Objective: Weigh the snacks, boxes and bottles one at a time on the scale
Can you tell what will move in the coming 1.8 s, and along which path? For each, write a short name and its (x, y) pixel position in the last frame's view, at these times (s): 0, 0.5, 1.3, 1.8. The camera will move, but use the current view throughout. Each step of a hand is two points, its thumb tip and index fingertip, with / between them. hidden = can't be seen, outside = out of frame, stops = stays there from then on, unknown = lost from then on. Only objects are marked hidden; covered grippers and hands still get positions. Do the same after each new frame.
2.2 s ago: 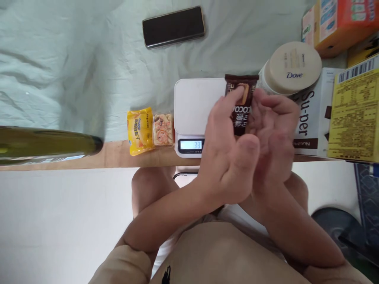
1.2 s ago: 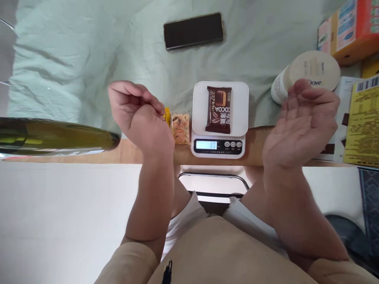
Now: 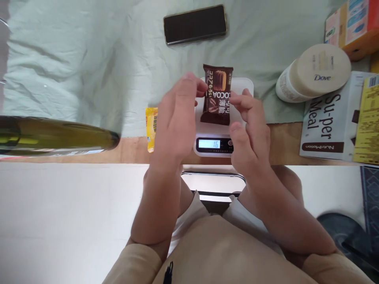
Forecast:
brown cocoa snack packet: (217, 95) (151, 118) (156, 116) (155, 119)
left hand: (184, 35)/(206, 97) (55, 56)/(139, 112) (156, 119)/(154, 127) (160, 129)/(152, 131)
right hand: (232, 124)/(225, 104) (154, 154)/(153, 130) (175, 150)/(174, 127) (196, 150)/(188, 126)

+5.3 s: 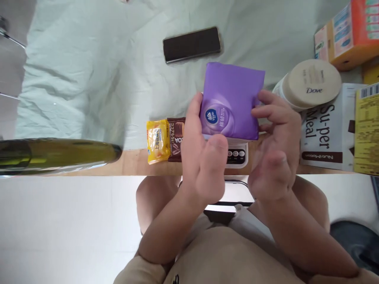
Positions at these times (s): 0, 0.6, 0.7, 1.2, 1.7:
left hand: (220, 131)/(210, 96) (147, 133)/(138, 144) (151, 134)/(149, 154) (171, 112)/(182, 108) (234, 129)/(221, 104)
right hand: (275, 156)/(250, 114) (302, 139)/(280, 121) (300, 137)/(278, 121) (282, 135)/(271, 119) (256, 142)/(261, 112)

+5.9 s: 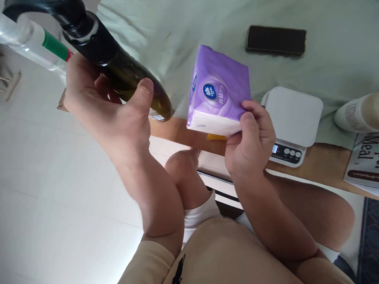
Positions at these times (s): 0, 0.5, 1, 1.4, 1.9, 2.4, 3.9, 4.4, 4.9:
purple tissue pack: hidden (194, 96) (192, 104) (192, 100) (203, 98) (216, 96) stops
yellow cream puff box: hidden hidden hidden hidden hidden hidden outside outside (327, 99)
dark green glass bottle: (115, 63) (107, 59) stops

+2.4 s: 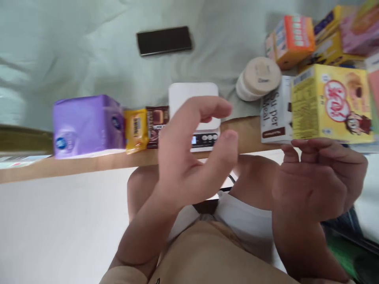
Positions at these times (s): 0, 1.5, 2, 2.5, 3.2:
yellow cream puff box: (333, 104) (294, 45) (229, 77) (200, 91) (200, 91)
right hand: (305, 164)/(320, 156) (302, 161)/(316, 122) unknown

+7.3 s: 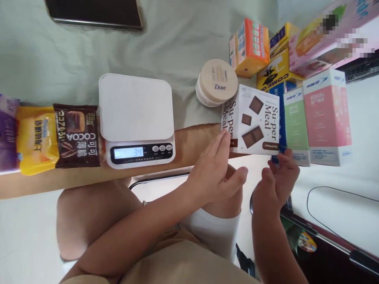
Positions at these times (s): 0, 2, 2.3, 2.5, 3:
white Super Meal box: (253, 120) hidden (116, 86) (93, 86) (93, 86)

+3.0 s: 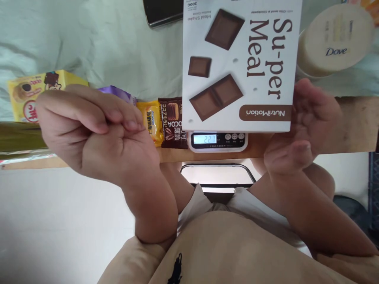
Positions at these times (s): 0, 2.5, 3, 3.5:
white Super Meal box: (240, 63) (2, 68) (26, 78) (16, 77)
right hand: (305, 141)/(312, 90) outside outside/(21, 39) unknown

